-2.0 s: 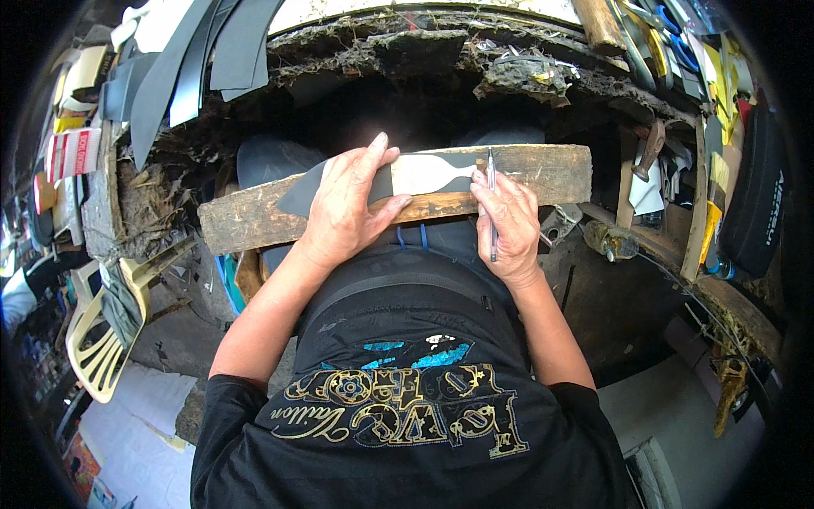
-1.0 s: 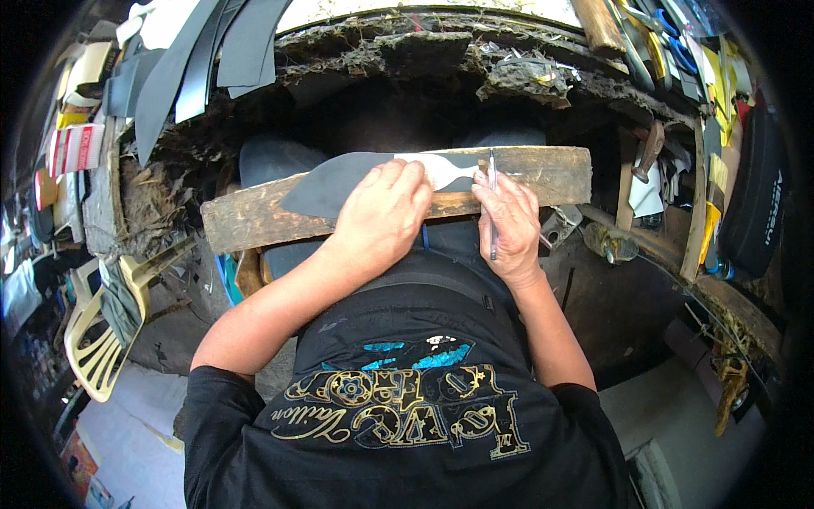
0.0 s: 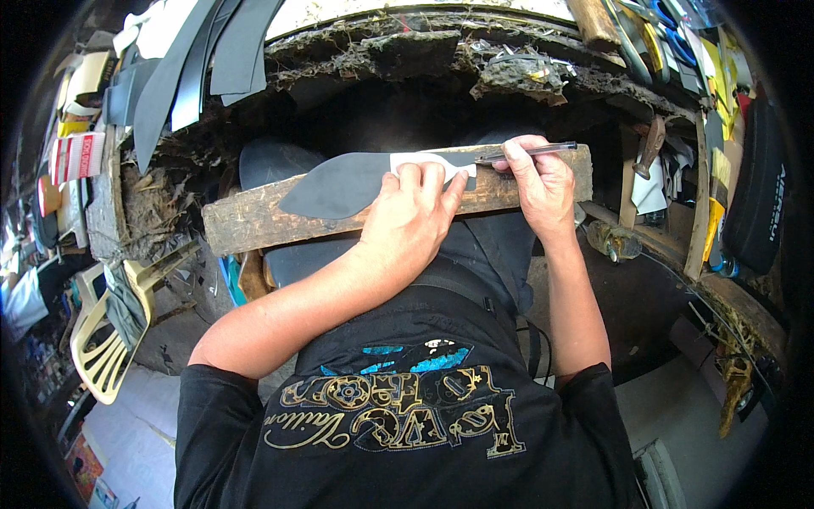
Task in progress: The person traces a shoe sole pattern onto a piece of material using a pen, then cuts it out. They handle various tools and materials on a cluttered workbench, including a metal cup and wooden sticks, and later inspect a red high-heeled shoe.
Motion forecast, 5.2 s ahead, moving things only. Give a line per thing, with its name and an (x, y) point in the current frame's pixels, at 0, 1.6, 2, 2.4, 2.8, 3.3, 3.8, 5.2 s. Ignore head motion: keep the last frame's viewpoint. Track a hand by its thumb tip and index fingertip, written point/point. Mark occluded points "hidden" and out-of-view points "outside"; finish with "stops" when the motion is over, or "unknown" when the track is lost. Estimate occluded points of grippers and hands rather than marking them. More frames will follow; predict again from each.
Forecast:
ballpoint pen: (525, 153) (470, 127) (467, 129) (492, 145) (534, 173) (520, 190) (502, 185) hidden
white paper pattern: (430, 163) (421, 161) (421, 161) (424, 161) (450, 170) (466, 172) (430, 185) (456, 213)
dark gray sole-shaped piece: (354, 183) (355, 185) (355, 184) (355, 184) (347, 183) (454, 185) (376, 197) (353, 177)
left hand: (431, 211)/(457, 171) (436, 212)/(453, 170) (436, 212)/(453, 175) (435, 211)/(459, 170) (431, 201)/(460, 172) (430, 172)/(458, 167) (434, 177)/(460, 166) (416, 246)/(422, 204)
right hand: (509, 146)/(502, 146) (447, 130)/(449, 134) (445, 135)/(449, 137) (471, 149)/(474, 154) (514, 167)/(509, 164) (500, 185)/(502, 179) (480, 180)/(483, 175) (489, 220)/(487, 212)

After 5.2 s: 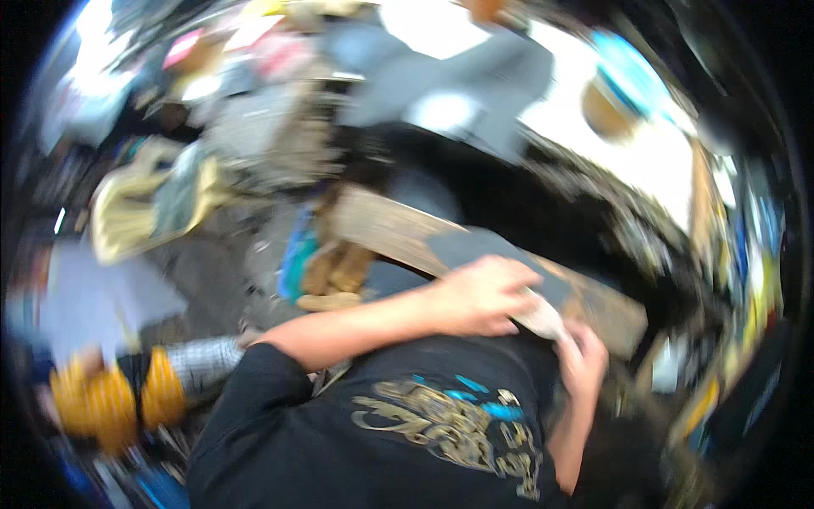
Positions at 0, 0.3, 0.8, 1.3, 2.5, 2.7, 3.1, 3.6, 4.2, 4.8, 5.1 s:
ballpoint pen: hidden hidden hidden hidden (682, 169) (686, 176) (649, 257) (562, 255) (565, 250) stops
white paper pattern: (542, 318) (590, 262) (588, 303) (580, 289) (672, 158) stops
dark gray sole-shaped piece: (490, 251) (510, 279) (483, 259) (443, 70) (411, 58) (426, 47) stops
left hand: (502, 326)/(528, 299) (507, 280)/(516, 260) (452, 272)/(464, 240) (423, 105)/(409, 50) (397, 97)/(394, 40) (399, 87)/(404, 40) (405, 88)/(415, 60) stops
right hand: (558, 334)/(558, 328) (612, 278)/(612, 274) (605, 319)/(603, 321) (599, 306)/(597, 309) (676, 185)/(681, 179) (681, 192)/(685, 185) (637, 263)/(636, 245) (551, 263)/(547, 267) (552, 259)/(547, 263) stops

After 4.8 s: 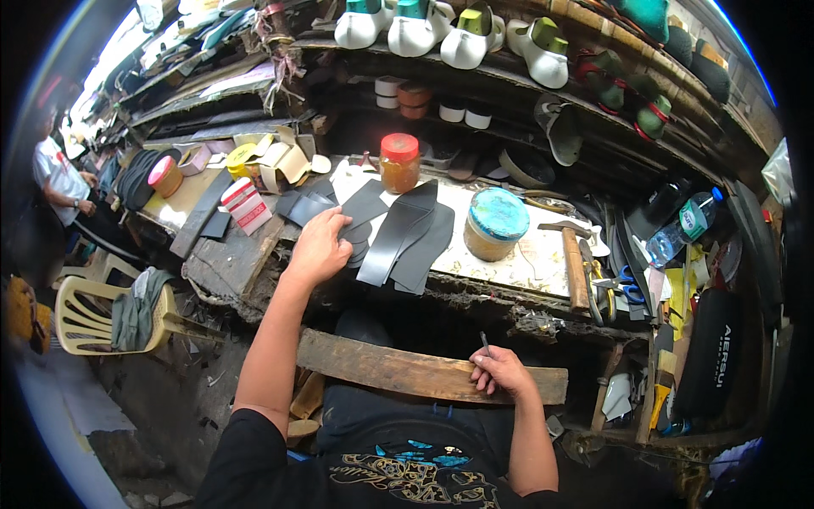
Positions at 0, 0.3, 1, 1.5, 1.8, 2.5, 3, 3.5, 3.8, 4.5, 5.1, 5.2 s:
ballpoint pen: (486, 347) (488, 348) (490, 351) (484, 348) (579, 328) (701, 282) hidden hidden hidden hidden hidden hidden
dark gray sole-shaped piece: (359, 207) (359, 209) (333, 223) (341, 222) stops
metal cup with a flat file in it: hidden hidden hidden hidden (700, 271) (700, 271) (700, 271) (700, 271) (700, 271) (698, 258) (672, 298) (672, 299)
left hand: (342, 242)/(345, 221) (343, 242)/(346, 221) (387, 251)/(366, 238) (389, 260)/(376, 231) (406, 304)/(408, 296) (442, 361)/(443, 357) (443, 360)/(443, 356) (449, 356)/(450, 352) stops
right hand: (476, 357)/(472, 361) (477, 357)/(474, 361) (480, 357)/(476, 362) (477, 359)/(472, 364) (584, 365)/(579, 360) (709, 289)/(711, 289) (717, 269)/(718, 266) (714, 271)/(718, 269) (705, 274)/(708, 274) (705, 268)/(708, 262) (666, 323)/(668, 312) (663, 325)/(667, 312)

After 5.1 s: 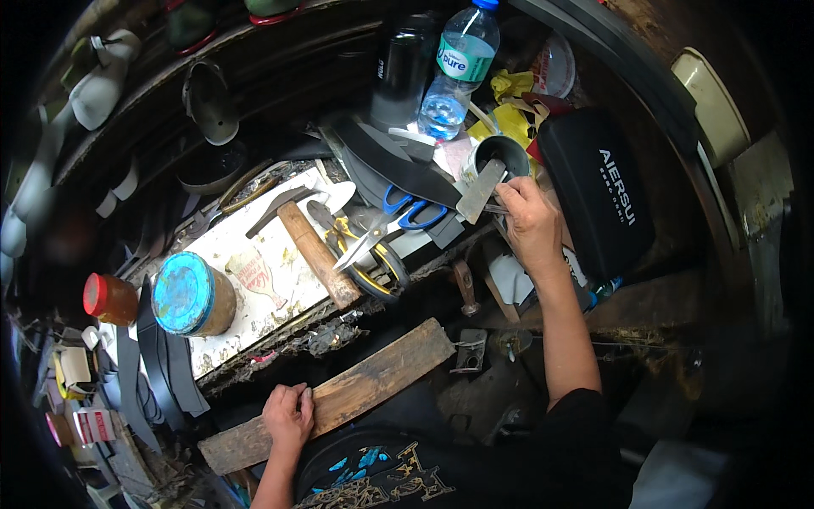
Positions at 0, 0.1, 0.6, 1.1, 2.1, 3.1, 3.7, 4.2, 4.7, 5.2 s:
metal cup with a flat file in it: (497, 163) (499, 164) (496, 166) (492, 180) (422, 145) (384, 377) (347, 392) (348, 390) (353, 384) (352, 380)
left hand: (306, 393)/(303, 390) (306, 393)/(303, 391) (394, 362)/(404, 348) (462, 204)/(475, 183) (407, 190)/(407, 177) (369, 413)/(370, 398) (340, 424)/(334, 414) (338, 422)/(335, 410) (341, 416)/(336, 405) (340, 414)/(336, 404)
right hand: (508, 202)/(500, 190) (505, 205)/(499, 190) (506, 186)/(509, 170) (514, 203)/(518, 180) (507, 192)/(501, 148) (500, 122)/(500, 111) (516, 120)/(516, 106) (528, 111)/(528, 107) (634, 168)/(643, 187) (621, 177)/(643, 174)

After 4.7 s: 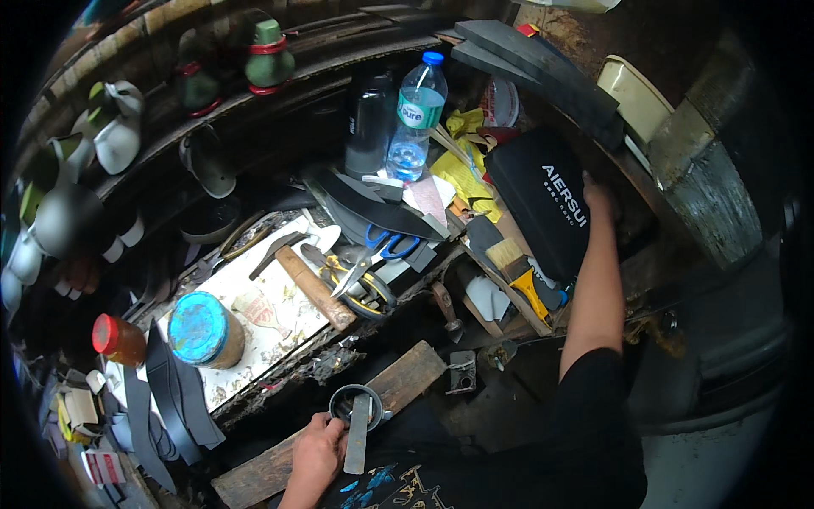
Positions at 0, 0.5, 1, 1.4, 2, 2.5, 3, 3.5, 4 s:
black AIERSUI zip case: (543, 201) (537, 204) (528, 239) hidden hidden hidden hidden hidden hidden
red leather piece: hidden hidden hidden hidden (506, 178) (506, 178) (506, 178) (503, 166) (545, 150)
left hand: (350, 439)/(344, 428) (348, 437)/(343, 427) (352, 428)/(346, 418) (348, 422)/(344, 411) (351, 425)/(344, 415) (350, 426)/(345, 416) (342, 436)/(337, 427) stops
right hand: (585, 175)/(597, 190) (569, 185)/(592, 178) (559, 258)/(585, 195) (675, 389)/(757, 301) unknown

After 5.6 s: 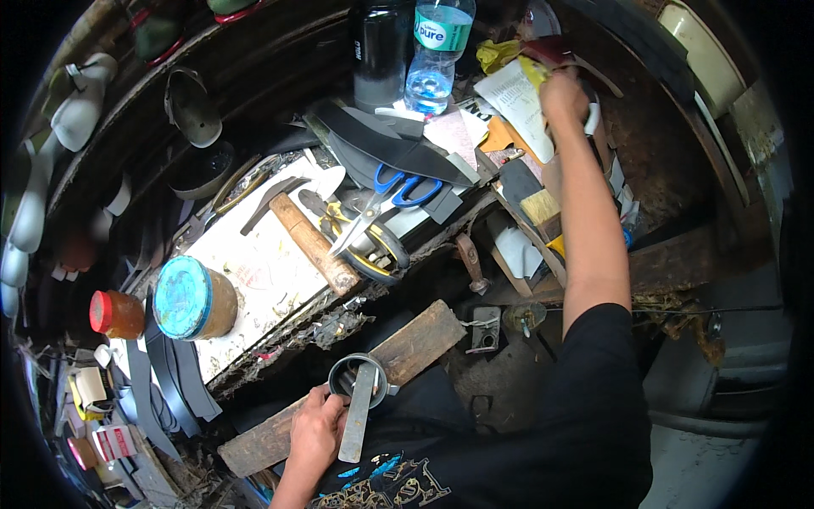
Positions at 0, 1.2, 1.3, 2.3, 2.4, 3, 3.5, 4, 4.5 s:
red leather piece: (547, 52) (501, 85) (501, 84) (512, 77) stops
yellow cloth with clipped paper: (519, 104) (513, 131) (513, 131) (554, 113) (546, 104) (415, 176) stops
bundle of wooden sticks: (497, 92) (497, 92) (497, 92) (497, 92) (497, 92) (512, 219) (534, 182) (582, 139) (577, 160)
brown leather sheet: hidden hidden hidden hidden hidden (464, 143) (461, 128) (541, 77) hidden
left hand: (349, 415)/(346, 404) (347, 417)/(345, 404) (347, 418)/(345, 404) (349, 417)/(346, 403) (350, 416)/(347, 403) (349, 413)/(347, 402) (351, 416)/(347, 401) (348, 417)/(345, 401) (325, 411)/(328, 392)
right hand: (549, 80)/(555, 80) (518, 100)/(522, 90) (518, 100)/(520, 90) (586, 96)/(584, 82) (578, 86)/(572, 70) (522, 153)/(532, 146) (522, 132)/(526, 138) (594, 83)/(596, 91) (567, 123)/(570, 116)

